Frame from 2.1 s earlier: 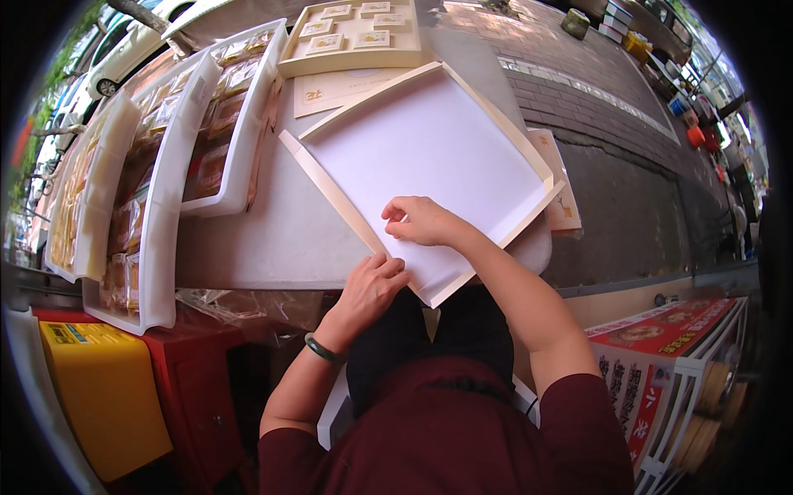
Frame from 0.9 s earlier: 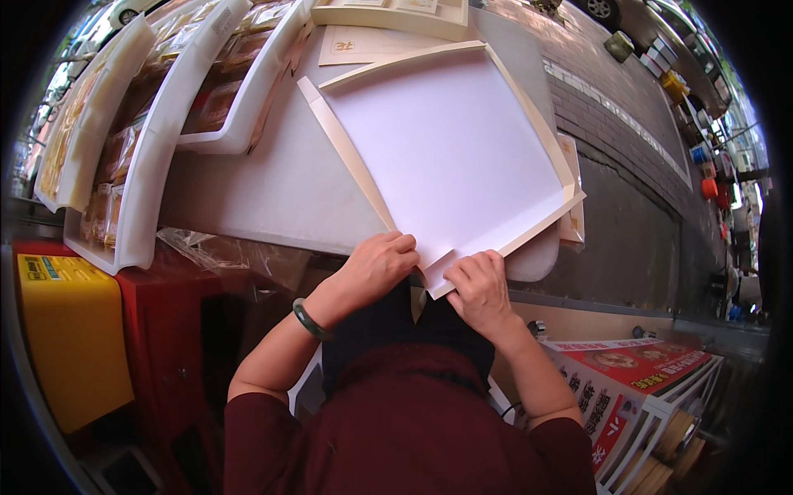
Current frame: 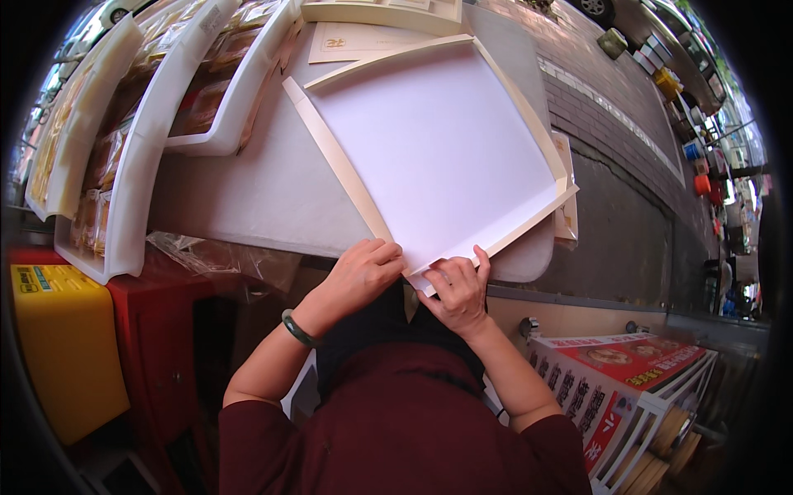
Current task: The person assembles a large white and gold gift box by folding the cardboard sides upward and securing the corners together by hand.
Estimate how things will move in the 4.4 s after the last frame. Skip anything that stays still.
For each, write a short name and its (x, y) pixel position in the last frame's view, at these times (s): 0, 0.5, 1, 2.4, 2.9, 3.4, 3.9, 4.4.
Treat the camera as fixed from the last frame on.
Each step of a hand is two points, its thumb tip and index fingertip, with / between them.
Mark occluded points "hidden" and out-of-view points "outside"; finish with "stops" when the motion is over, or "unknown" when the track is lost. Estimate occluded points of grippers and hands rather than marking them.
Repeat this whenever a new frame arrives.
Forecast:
left hand: (397, 273)/(392, 272) (395, 279)/(394, 272) (406, 277)/(396, 275) (412, 258)/(404, 242) (409, 259)/(403, 236) (413, 271)/(407, 228) stops
right hand: (425, 286)/(427, 273) (440, 279)/(432, 272) (438, 277)/(431, 271) (420, 269)/(420, 256) (420, 263)/(419, 242) (420, 271)/(421, 243) (428, 259)/(427, 250) (420, 250)/(419, 247)

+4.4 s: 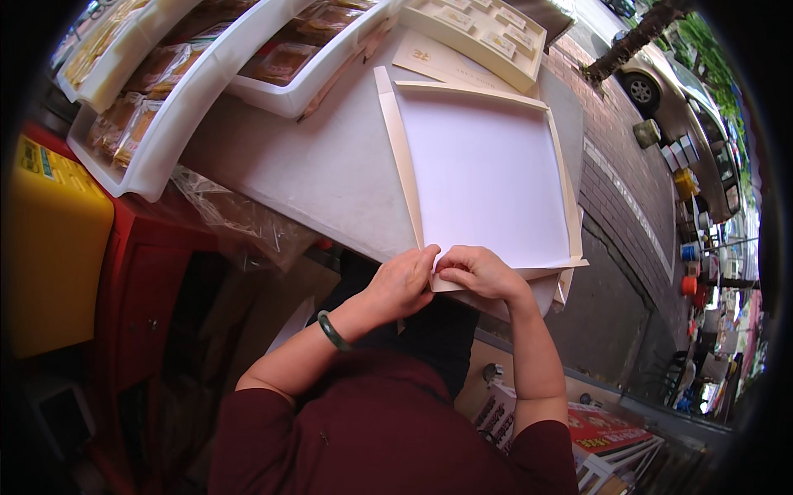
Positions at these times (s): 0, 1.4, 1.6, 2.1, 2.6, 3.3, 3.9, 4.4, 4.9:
large white and gold cardboard gift box: (483, 176) (489, 182) (490, 181) (486, 183) (493, 195) (488, 193) (484, 195) stops
left hand: (428, 290)/(437, 251) (427, 291)/(437, 252) (429, 291)/(439, 255) (411, 290)/(409, 290) (389, 276)/(389, 274) (405, 275)/(406, 275) (408, 272)/(410, 270) (399, 263)/(403, 261) (405, 271)/(417, 259)
right hand: (442, 274)/(440, 270) (446, 294)/(440, 290) (441, 293)/(436, 291) (425, 287)/(429, 275) (435, 282)/(435, 285) (441, 282)/(446, 288) (482, 305)/(491, 288) (485, 304)/(502, 287) (468, 312)/(484, 295)

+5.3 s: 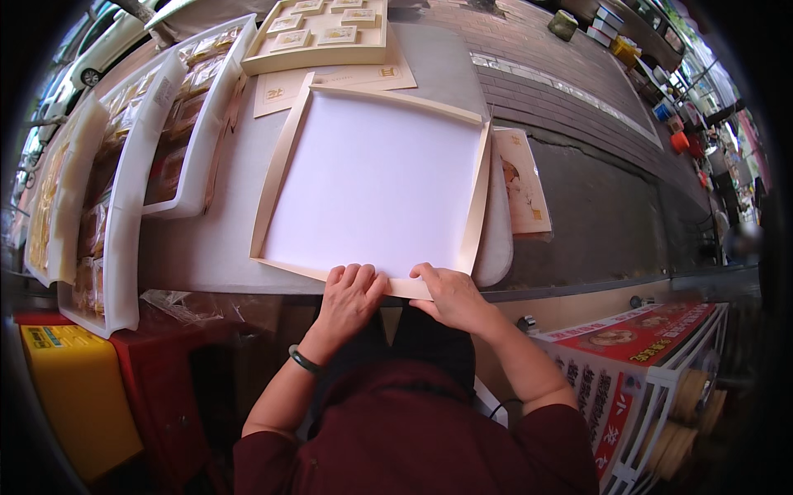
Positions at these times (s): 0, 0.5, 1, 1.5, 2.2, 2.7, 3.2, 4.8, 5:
right hand: (412, 302)/(417, 276) (413, 303)/(416, 275) (474, 271)/(472, 264) (459, 278)/(459, 279) (458, 270)/(453, 263) (457, 270)/(450, 265) (459, 273)/(453, 266) (450, 268)/(453, 270) (451, 269)/(453, 271)

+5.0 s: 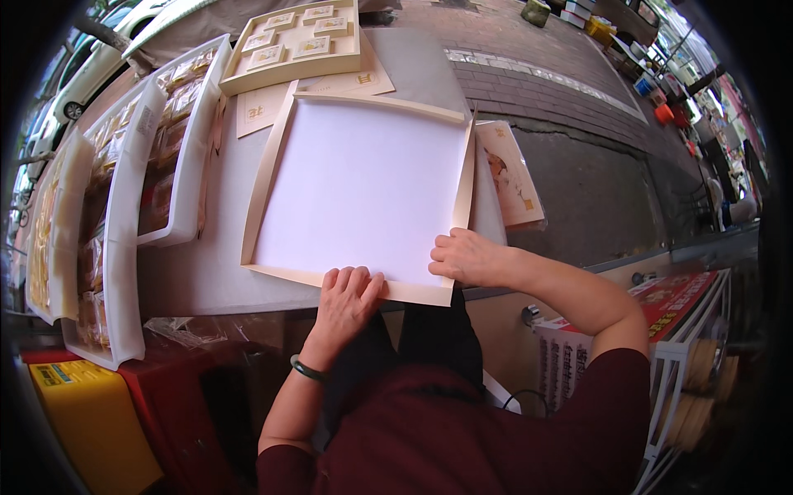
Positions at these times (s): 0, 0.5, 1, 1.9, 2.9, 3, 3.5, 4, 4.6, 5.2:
large white and gold cardboard gift box: (365, 184) (355, 188) (354, 193) (352, 192) (349, 190) (349, 191) (352, 191) stops
left hand: (377, 294)/(381, 274) (347, 297)/(350, 276) (347, 299)/(342, 292) (345, 295)/(341, 290) (345, 294)/(340, 289) (344, 294)/(339, 290) (338, 296)/(340, 290) (347, 316)/(355, 304) stops
right hand: (446, 268)/(449, 270) (428, 285)/(417, 283) (406, 303)/(392, 301) (405, 301)/(392, 301) (401, 304)/(398, 305) (400, 302)/(396, 304) (391, 312)/(393, 313) (390, 316)/(394, 315) (395, 315)/(393, 314) (389, 315)/(380, 311)

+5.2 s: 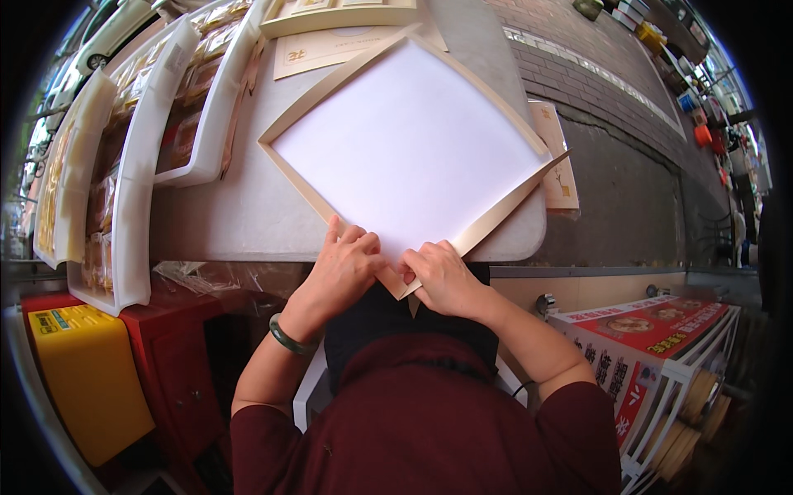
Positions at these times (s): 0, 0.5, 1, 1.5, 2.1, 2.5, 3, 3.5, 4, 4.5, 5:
large white and gold cardboard gift box: (400, 144) (401, 143) (405, 144) (408, 144) (408, 144) (406, 133) (415, 132) (416, 137) (417, 140) (413, 143) (401, 140)
left hand: (371, 271)/(379, 265) (378, 266)/(380, 262) (380, 272)/(390, 268) (372, 275)/(388, 270) (376, 278)/(390, 275) (380, 274)/(391, 272) (393, 277)/(394, 268) (398, 275)/(387, 269) (397, 274)/(383, 274) (402, 279)/(397, 280) (391, 281)/(394, 276)
right hand: (415, 280)/(408, 275) (418, 280)/(404, 277) (415, 277)/(408, 265) (406, 278)/(411, 261) (407, 279)/(412, 279) (407, 276)/(413, 275) (405, 274)/(414, 274) (397, 274)/(403, 269) (397, 275)/(401, 270) (410, 276)/(419, 274) (409, 278)/(415, 270)

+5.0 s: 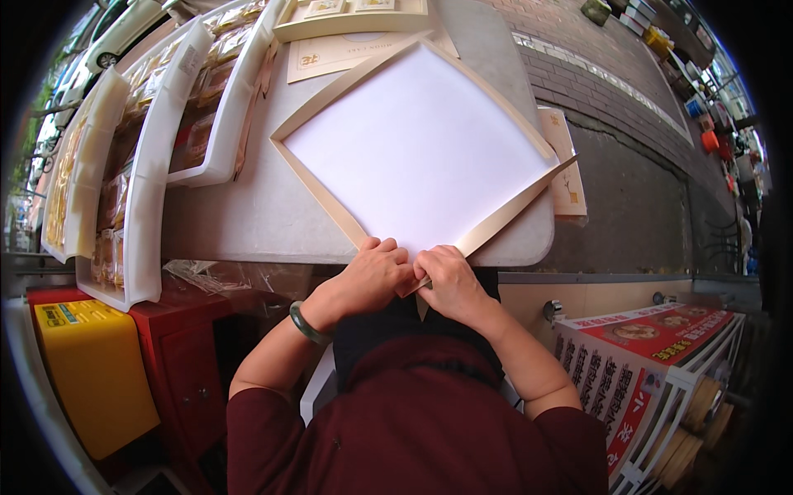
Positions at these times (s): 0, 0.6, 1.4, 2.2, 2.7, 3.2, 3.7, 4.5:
left hand: (400, 284)/(403, 280) (395, 284)/(391, 264) (395, 284)/(393, 268) (395, 281)/(395, 265) (396, 283)/(405, 275) (397, 283)/(400, 285) (396, 280)/(395, 285) (394, 279)/(393, 274)
right hand: (418, 282)/(424, 274) (421, 280)/(412, 271) (423, 287)/(411, 277) (421, 281)/(413, 275) (422, 279)/(418, 260) (415, 276)/(413, 259) (416, 278)/(414, 271) (400, 286)/(405, 280)

